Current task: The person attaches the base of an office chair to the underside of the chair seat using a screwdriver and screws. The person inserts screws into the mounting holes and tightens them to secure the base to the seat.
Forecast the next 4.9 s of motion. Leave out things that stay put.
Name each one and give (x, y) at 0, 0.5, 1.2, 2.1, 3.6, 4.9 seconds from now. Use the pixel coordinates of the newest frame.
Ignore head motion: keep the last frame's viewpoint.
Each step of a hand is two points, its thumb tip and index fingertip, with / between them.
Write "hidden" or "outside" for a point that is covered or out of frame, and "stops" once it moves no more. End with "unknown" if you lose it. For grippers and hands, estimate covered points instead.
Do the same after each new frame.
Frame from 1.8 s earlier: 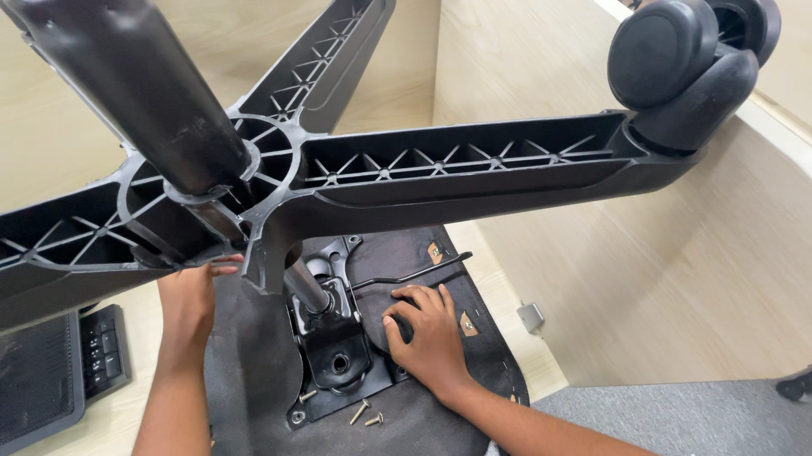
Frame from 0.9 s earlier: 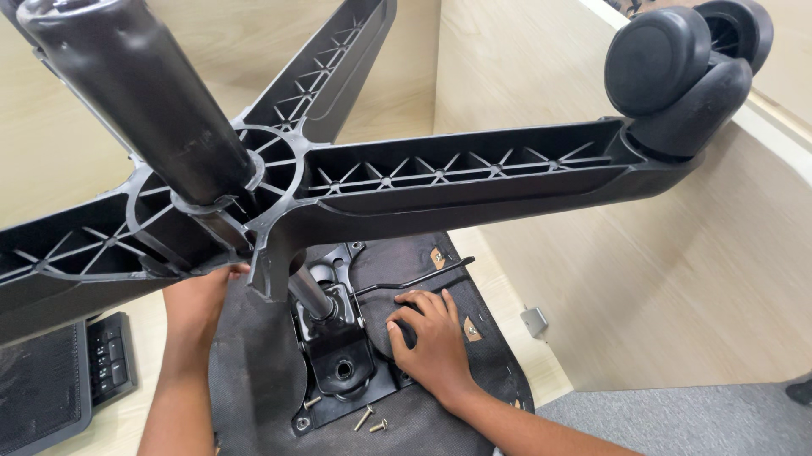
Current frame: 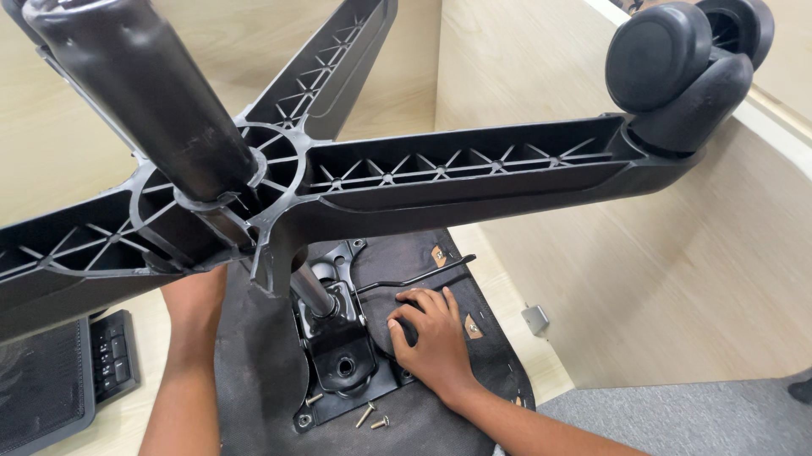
black-handled screwdriver: hidden (229, 283) (228, 308) (276, 344) (336, 358) (446, 264)
silver screw: hidden (255, 307) (295, 343) (375, 417) stops
left hand: (228, 235)/(213, 225) (208, 243)/(203, 236) (205, 278)/(208, 280) (256, 323)/(257, 310) (341, 394)/(315, 344) (329, 370)/(287, 339)
right hand: (395, 325)/(396, 324) (395, 325)/(396, 322) (378, 343)/(387, 321) (360, 398)/(368, 370) (328, 374)/(333, 356) (418, 264)/(443, 251)

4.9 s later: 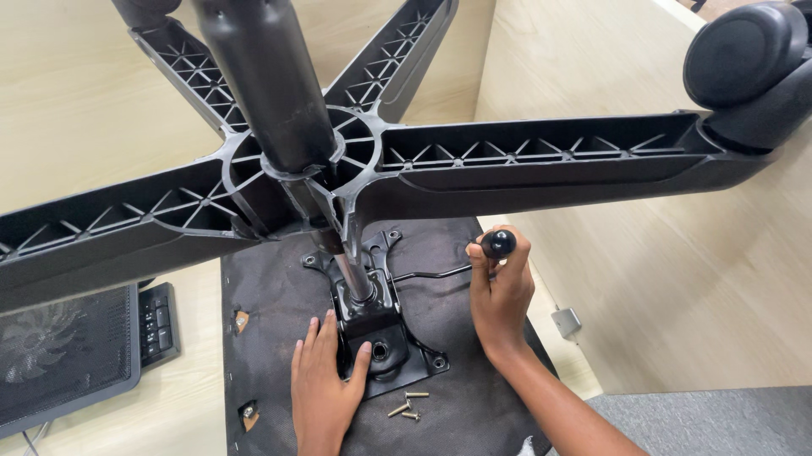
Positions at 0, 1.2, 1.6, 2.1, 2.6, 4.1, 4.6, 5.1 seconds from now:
black-handled screwdriver: (496, 248) (506, 247) (504, 250) (494, 247) (484, 224) (489, 227) stops
right hand: (468, 246)/(493, 236) (483, 242)/(505, 233) (480, 246)/(502, 235) (468, 244)/(491, 234) (460, 224)/(484, 228) (500, 201)/(500, 197) (501, 205)/(500, 195) (504, 202)/(503, 191)

